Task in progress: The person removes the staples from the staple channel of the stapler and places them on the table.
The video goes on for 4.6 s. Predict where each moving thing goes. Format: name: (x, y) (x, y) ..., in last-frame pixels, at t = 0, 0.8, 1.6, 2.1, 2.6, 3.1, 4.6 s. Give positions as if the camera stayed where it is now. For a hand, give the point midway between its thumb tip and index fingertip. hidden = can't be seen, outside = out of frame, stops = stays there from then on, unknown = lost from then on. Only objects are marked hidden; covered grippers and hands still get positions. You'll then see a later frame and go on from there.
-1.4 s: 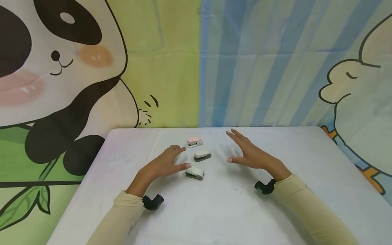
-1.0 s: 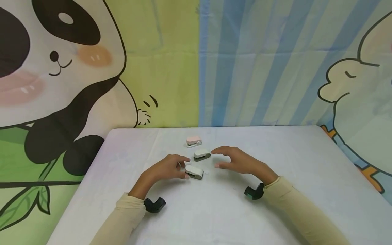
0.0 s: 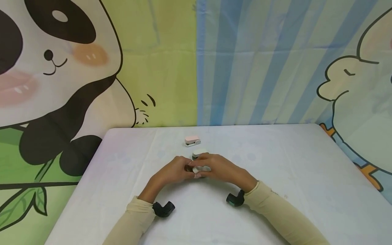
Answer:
right hand: (192, 173) (193, 174) (213, 174) (202, 166) (195, 177) (192, 176) (203, 163)

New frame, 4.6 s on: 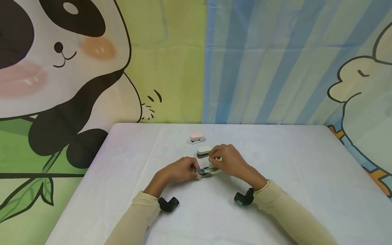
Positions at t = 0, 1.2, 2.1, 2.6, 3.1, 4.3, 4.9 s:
white and olive-green mini stapler: (208, 171) (211, 174) (210, 173) (209, 172) (213, 170) (257, 143) (254, 140)
small silver strip of staples: (210, 161) hidden (222, 138) stops
left hand: (198, 175) (198, 177) (199, 177) (198, 176) (204, 176) (243, 146) (244, 145)
right hand: (208, 161) (221, 138) (223, 140) (213, 167) (219, 166) (264, 138) (260, 139)

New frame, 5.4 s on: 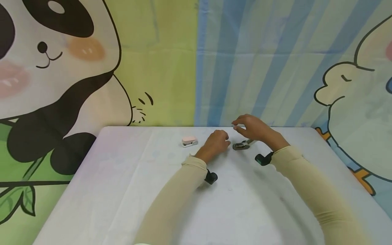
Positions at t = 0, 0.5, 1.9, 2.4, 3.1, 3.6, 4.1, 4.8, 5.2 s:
white and olive-green mini stapler: (198, 156) (198, 156) (201, 158) (200, 159) (207, 159) (205, 160) (200, 161) stops
left hand: (228, 141) (211, 145) (197, 163) (198, 166) (200, 163) stops
right hand: (232, 128) (208, 133) (200, 157) (198, 160) (209, 157) (205, 158) (199, 161) stops

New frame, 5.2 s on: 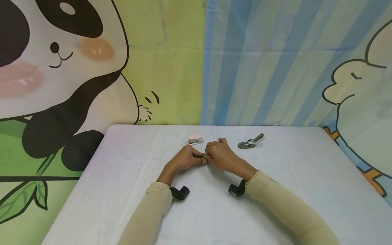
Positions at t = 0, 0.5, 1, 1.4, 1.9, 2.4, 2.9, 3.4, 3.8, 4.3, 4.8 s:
white and olive-green mini stapler: (204, 158) (213, 157) (211, 156) (211, 156) (207, 156) (211, 158) (231, 169) (246, 164) (255, 161) (256, 162) (263, 160)
left hand: (204, 161) (205, 160) (205, 160) (204, 159) (204, 160) (207, 161) (218, 167) (232, 166) (242, 168) (245, 170) (228, 152)
right hand: (205, 158) (219, 143) (219, 141) (222, 143) (215, 153) (220, 156) (233, 158) (247, 156) (256, 154) (256, 154) (227, 136)

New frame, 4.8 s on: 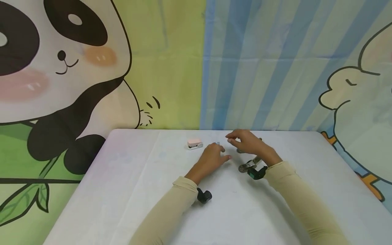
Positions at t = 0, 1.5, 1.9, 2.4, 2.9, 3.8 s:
pink mini stapler: (195, 144) (197, 150) (203, 159) (210, 175) (208, 180) (212, 175)
left hand: (227, 155) (195, 152) (201, 162) (205, 178) stops
right hand: (226, 140) (192, 150) (198, 157) (204, 176) (205, 182) (219, 175)

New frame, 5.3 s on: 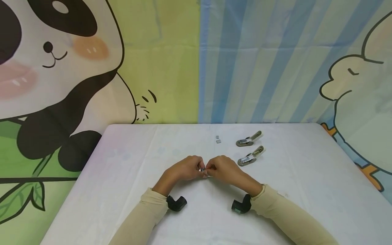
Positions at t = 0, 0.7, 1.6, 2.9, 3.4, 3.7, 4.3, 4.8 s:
pink mini stapler: (205, 172) (207, 172) (217, 171) (216, 169) (216, 170) (217, 169) (218, 170) (232, 174)
left hand: (202, 174) (203, 174) (203, 174) (204, 174) (204, 174) (204, 174) (205, 175) (220, 181)
right hand: (204, 173) (210, 172) (218, 151) (220, 149) (223, 150) (220, 157) (227, 167) (242, 170)

